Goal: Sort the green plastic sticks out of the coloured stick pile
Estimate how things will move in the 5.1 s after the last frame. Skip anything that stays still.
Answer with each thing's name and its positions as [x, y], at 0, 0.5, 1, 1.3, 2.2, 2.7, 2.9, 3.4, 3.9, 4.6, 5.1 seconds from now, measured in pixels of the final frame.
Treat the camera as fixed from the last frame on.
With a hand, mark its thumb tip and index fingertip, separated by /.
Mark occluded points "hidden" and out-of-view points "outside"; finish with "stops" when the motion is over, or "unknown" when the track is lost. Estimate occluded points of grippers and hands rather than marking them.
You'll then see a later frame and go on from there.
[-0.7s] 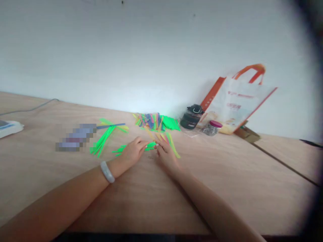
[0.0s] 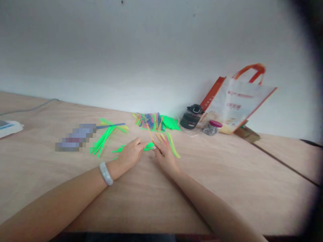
green plastic stick: [134, 152] [133, 154] [104, 149] hidden hidden hidden hidden hidden hidden hidden hidden
green plastic stick: hidden hidden hidden hidden [132, 151] [132, 153] [131, 153] [129, 154] [130, 154] [106, 144] hidden
orange plastic propeller blade: [152, 139] [151, 142] [114, 128] [116, 127] hidden hidden hidden hidden hidden hidden hidden
yellow-orange plastic propeller blade: hidden hidden hidden hidden [163, 142] [151, 142] [150, 141] [149, 142] [147, 140] [116, 129] [118, 129]
left hand: [143, 147]/[147, 146] [143, 147]/[145, 148] [114, 131]/[112, 130] [124, 134]/[123, 133] [144, 151]/[144, 151] [144, 147]/[149, 148] [145, 147]/[149, 148] [142, 147]/[147, 149] [144, 148]/[147, 149] [115, 131]/[112, 130] [145, 153]/[144, 152]
right hand: [154, 147]/[149, 141] [154, 146]/[149, 139] [163, 142]/[160, 138] [166, 144]/[164, 143] [162, 144]/[159, 142] [153, 146]/[149, 144] [153, 146]/[149, 144] [152, 149]/[147, 145] [151, 150]/[146, 143] [168, 142]/[166, 141] [165, 146]/[165, 146]

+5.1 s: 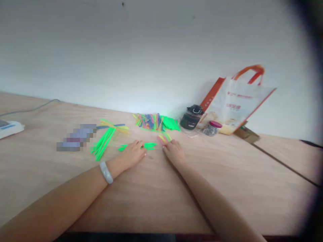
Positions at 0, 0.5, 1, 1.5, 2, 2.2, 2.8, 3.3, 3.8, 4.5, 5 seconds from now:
green plastic stick: hidden [136, 153] [135, 152] [134, 152] [133, 152] [133, 152] [111, 144] stops
pink plastic propeller blade: hidden [163, 143] [162, 142] [152, 141] [152, 142] [152, 141] [122, 127] [122, 131] stops
left hand: [145, 153]/[144, 152] [145, 153]/[144, 153] [145, 149]/[151, 147] [146, 149]/[151, 147] [144, 150]/[148, 149] [144, 150]/[148, 148] [121, 133]/[122, 131] [129, 137]/[127, 136] [143, 152]/[142, 151] [145, 151]/[145, 151] [147, 150]/[151, 148]
right hand: [166, 146]/[165, 147] [166, 146]/[166, 147] [163, 144]/[160, 142] [155, 146]/[152, 146] [154, 149]/[150, 148] [154, 149]/[149, 148] [163, 142]/[160, 138] [169, 146]/[169, 145] [168, 146]/[168, 146] [170, 146]/[168, 147] [158, 146]/[155, 145]

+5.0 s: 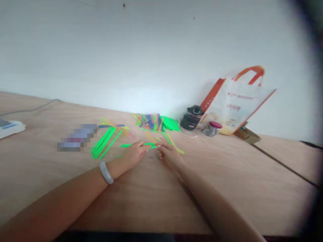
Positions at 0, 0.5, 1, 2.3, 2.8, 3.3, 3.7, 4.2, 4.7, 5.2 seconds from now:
green plastic stick: [136, 152] [135, 152] [133, 153] [116, 146] stops
green plastic stick: hidden hidden hidden hidden hidden [135, 154] [138, 150] [135, 153] [134, 153] [127, 147]
orange plastic propeller blade: [157, 143] [153, 142] [150, 142] [124, 130] [126, 131] [126, 131] [126, 131] [126, 131] [126, 131] hidden
pink plastic propeller blade: hidden [176, 155] [176, 155] hidden hidden hidden [165, 141] [156, 146] [153, 142] [139, 129]
left hand: [147, 150]/[151, 148] [144, 149]/[149, 147] [144, 149]/[148, 148] [120, 132]/[120, 130] [145, 151]/[145, 149] [146, 153]/[144, 152] [147, 151]/[148, 150] [147, 149]/[152, 149] [145, 149]/[149, 149] [137, 140]/[140, 138]
right hand: [158, 146]/[155, 145] [156, 147]/[151, 146] [154, 149]/[148, 149] [168, 143]/[167, 142] unknown

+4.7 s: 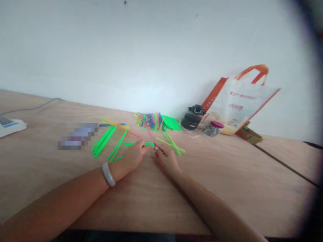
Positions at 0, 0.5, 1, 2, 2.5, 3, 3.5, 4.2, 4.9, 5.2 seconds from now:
green plastic stick: [134, 153] [127, 146] [110, 143] hidden hidden hidden hidden hidden hidden hidden
green plastic stick: hidden hidden hidden [140, 144] [143, 152] [138, 151] [136, 152] [135, 153] [112, 141] [111, 142]
pink plastic propeller blade: [154, 142] [139, 129] [116, 124] [116, 122] [116, 122] [116, 122] [116, 122] [116, 122] hidden hidden
yellow plastic propeller blade: [170, 145] [167, 143] [166, 142] [166, 142] [163, 142] [154, 141] [153, 142] [153, 142] [124, 125] [124, 127]
left hand: [146, 149]/[149, 148] [138, 140]/[140, 137] [120, 131]/[118, 129] [139, 147]/[141, 147] [147, 153]/[147, 153] [147, 150]/[152, 148] [147, 149]/[150, 149] [145, 149]/[151, 149] [120, 130]/[124, 127] [121, 131]/[123, 127]
right hand: [157, 148]/[151, 148] [159, 144]/[156, 139] [172, 145]/[170, 143] [175, 145]/[172, 144] [164, 145]/[161, 144] [157, 147]/[154, 150] [156, 149]/[152, 151] [156, 151]/[150, 145] [162, 144]/[159, 141] [170, 144]/[170, 142]

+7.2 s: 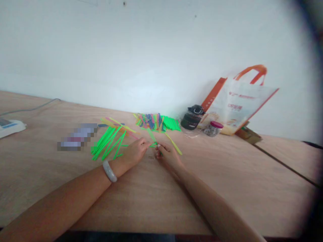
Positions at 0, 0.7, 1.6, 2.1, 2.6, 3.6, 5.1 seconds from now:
green plastic stick: [136, 151] [134, 152] [112, 140] hidden hidden hidden hidden
green plastic stick: [139, 146] [139, 146] [139, 146] [138, 148] [139, 149] [136, 151] [111, 141]
green plastic propeller blade: [155, 141] [153, 142] [121, 121] stops
yellow plastic propeller blade: [174, 143] [174, 143] [173, 142] [170, 141] [158, 139] [152, 139] [126, 125]
left hand: [147, 147]/[152, 145] [144, 148]/[151, 146] [124, 130]/[123, 129] [149, 150]/[149, 150] [150, 146]/[155, 145] [147, 146]/[151, 145] [145, 168]/[149, 157]
right hand: [157, 145]/[155, 147] [156, 148]/[150, 147] [173, 145]/[173, 145] [175, 144]/[173, 145] [162, 143]/[158, 146] [156, 146]/[152, 141] [150, 169]/[145, 161]

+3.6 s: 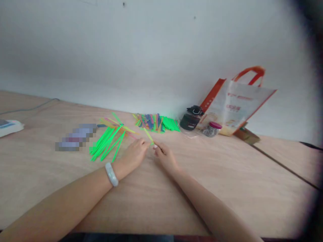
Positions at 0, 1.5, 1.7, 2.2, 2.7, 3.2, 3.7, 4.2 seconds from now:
green plastic stick: [135, 152] [110, 141] stops
yellow plastic propeller blade: [151, 139] [126, 126] stops
left hand: [146, 146]/[150, 145] [144, 169]/[148, 158] [145, 169]/[149, 158] [144, 167]/[148, 156] stops
right hand: [155, 146]/[151, 141] [148, 170]/[144, 161] [148, 169]/[143, 162] [149, 167]/[143, 159] [150, 166]/[144, 157] [151, 166]/[145, 156] [151, 166]/[145, 155] [149, 165]/[143, 157]

